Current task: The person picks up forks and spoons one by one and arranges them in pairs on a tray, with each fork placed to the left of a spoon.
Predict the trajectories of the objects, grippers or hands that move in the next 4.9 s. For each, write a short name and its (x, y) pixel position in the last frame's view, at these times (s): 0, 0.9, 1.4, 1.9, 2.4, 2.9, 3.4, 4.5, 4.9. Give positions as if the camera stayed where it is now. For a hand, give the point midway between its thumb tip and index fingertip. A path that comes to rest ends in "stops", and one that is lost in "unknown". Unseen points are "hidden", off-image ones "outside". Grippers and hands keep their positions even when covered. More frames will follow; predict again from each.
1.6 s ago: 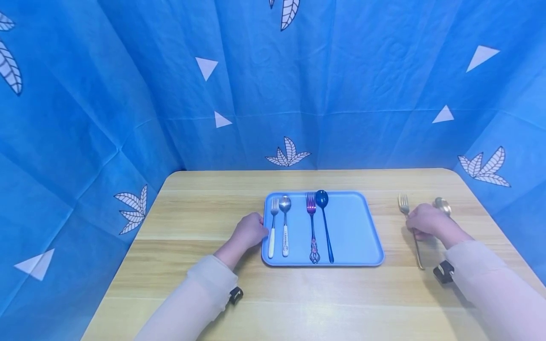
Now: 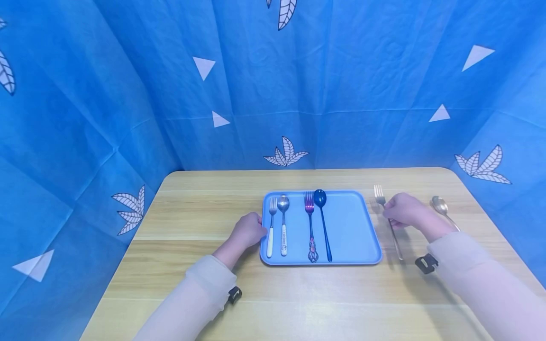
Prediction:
gold fork: (390, 223) (372, 224) (364, 224) (358, 224) (355, 226) (353, 228) stops
right hand: (383, 214) (366, 217) (357, 217) (353, 218) (348, 220) stops

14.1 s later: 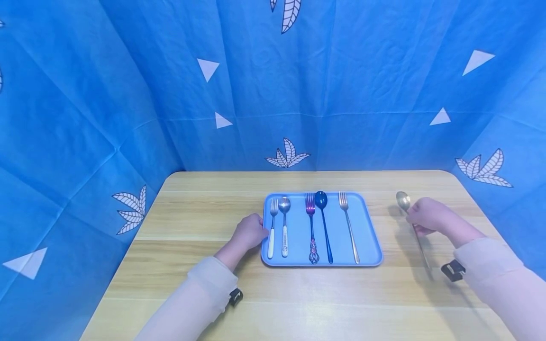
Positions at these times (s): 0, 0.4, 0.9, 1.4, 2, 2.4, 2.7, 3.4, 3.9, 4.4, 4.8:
long gold spoon: (416, 234) (408, 231) (403, 230) (395, 227) (389, 226) (383, 226) (380, 225) (374, 227) (371, 229) stops
right hand: (408, 221) (400, 219) (393, 216) (386, 216) (380, 216) (375, 215) (372, 215) (364, 217) (362, 220) stops

